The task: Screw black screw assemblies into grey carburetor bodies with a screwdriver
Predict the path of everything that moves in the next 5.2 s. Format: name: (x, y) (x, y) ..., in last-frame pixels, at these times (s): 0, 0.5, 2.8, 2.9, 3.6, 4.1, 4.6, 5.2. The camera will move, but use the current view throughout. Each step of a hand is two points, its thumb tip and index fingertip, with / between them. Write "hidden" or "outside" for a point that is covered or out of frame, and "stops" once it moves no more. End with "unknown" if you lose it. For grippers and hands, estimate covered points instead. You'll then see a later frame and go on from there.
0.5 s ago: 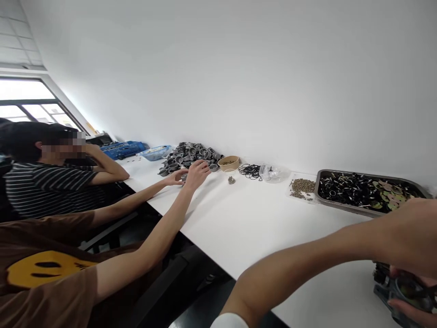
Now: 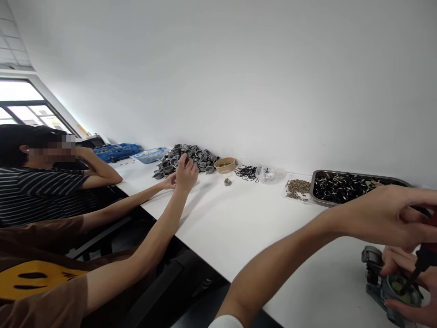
red-handled screwdriver: hidden hidden outside outside outside outside outside (433, 238)
grey carburetor body: hidden (390, 287) hidden (384, 281) stops

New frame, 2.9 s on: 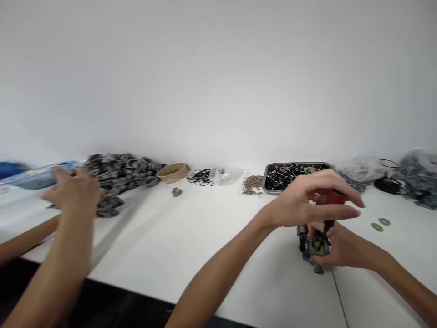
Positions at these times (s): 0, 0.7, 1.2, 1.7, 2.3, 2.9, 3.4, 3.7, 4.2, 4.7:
red-handled screwdriver: (331, 208) (330, 206) (332, 209) (331, 211) (326, 204) (331, 206) (333, 204) (338, 210) (332, 209) (344, 217)
left hand: (365, 216)/(370, 213) (355, 215)/(347, 192) (358, 221)/(350, 203) (342, 212)/(358, 197) (344, 205)/(347, 184) (356, 215)/(336, 193) (347, 198)/(345, 190) (346, 205)/(359, 205) (354, 216)/(336, 200) (370, 239)/(362, 223)

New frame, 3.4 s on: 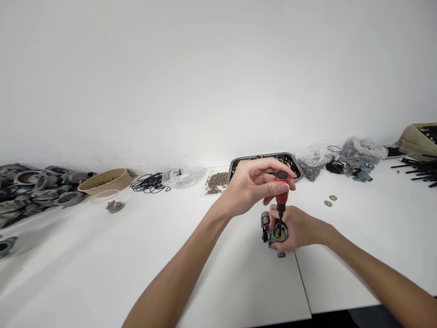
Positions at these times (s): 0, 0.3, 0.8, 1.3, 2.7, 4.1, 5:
red-handled screwdriver: (281, 195) (284, 201) (279, 201) (287, 208) (281, 198) (285, 196) (286, 206)
left hand: (292, 188)/(292, 179) (289, 195)/(301, 193) (295, 205)/(285, 190) (305, 227)/(303, 210) (296, 200)/(297, 190) (298, 196)/(297, 188) (286, 202)/(292, 199)

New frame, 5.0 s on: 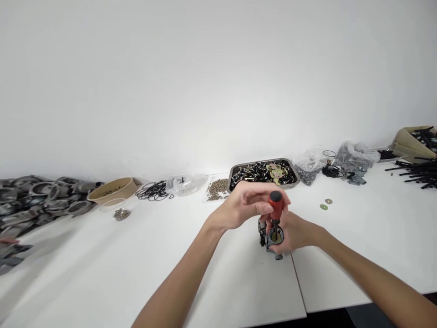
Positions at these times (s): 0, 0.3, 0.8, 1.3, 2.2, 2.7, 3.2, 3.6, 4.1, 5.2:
red-handled screwdriver: (276, 210) (220, 184) (255, 206) stops
grey carburetor body: (272, 237) (277, 239) (279, 252) (356, 229) (398, 199) (386, 192) (392, 192) stops
grey carburetor body: hidden hidden hidden hidden hidden hidden (11, 246) (11, 246) (11, 246) (148, 217)
left hand: (275, 206)/(282, 203) (205, 180)/(210, 176) (252, 207)/(246, 204) (250, 208)/(246, 204) (250, 206)/(247, 204) (250, 206)/(246, 204) (249, 207)/(248, 205) (248, 210)/(250, 205) (248, 209)/(250, 204) (172, 198)/(167, 195)
right hand: (272, 248)/(269, 234) (272, 252)/(270, 235) (280, 253)/(277, 239) (364, 228)/(351, 221) (407, 199)/(394, 194) (396, 194)/(381, 187) (333, 202)/(323, 196) (305, 211)/(301, 210) (302, 215)/(300, 215) (302, 216)/(299, 215)

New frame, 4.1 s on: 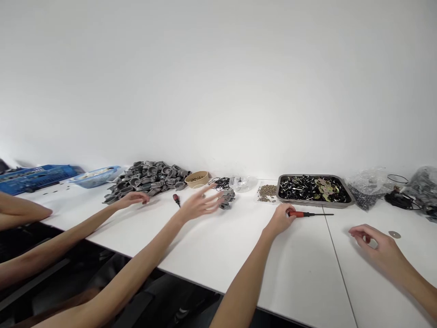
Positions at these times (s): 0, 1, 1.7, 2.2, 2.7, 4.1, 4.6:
grey carburetor body: (227, 198) (228, 200) (226, 198) (322, 230) (329, 247) (317, 244) (317, 244)
left hand: (294, 216)/(295, 212) (236, 191)/(232, 188) (232, 194)/(231, 192) (334, 228)/(329, 214) (338, 251)/(337, 229) (283, 192)/(281, 189) (286, 231)/(287, 233)
right hand: (355, 235)/(351, 235) (355, 236)/(349, 236) (354, 239)/(349, 240) (349, 233)/(346, 227) (336, 252)/(335, 244) (324, 219)/(326, 229) (315, 226)/(307, 224)

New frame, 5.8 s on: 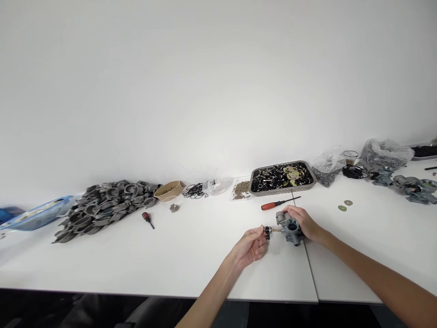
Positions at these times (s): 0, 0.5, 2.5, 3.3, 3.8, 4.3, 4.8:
black screw assembly with brass shaft: (269, 231) (269, 231) (278, 230) stops
left hand: (265, 226)/(261, 239) (265, 227)/(267, 235) (277, 231)/(279, 229) (275, 233)/(279, 227) (274, 232)/(280, 227) (276, 233)/(278, 228) (272, 231)/(271, 230)

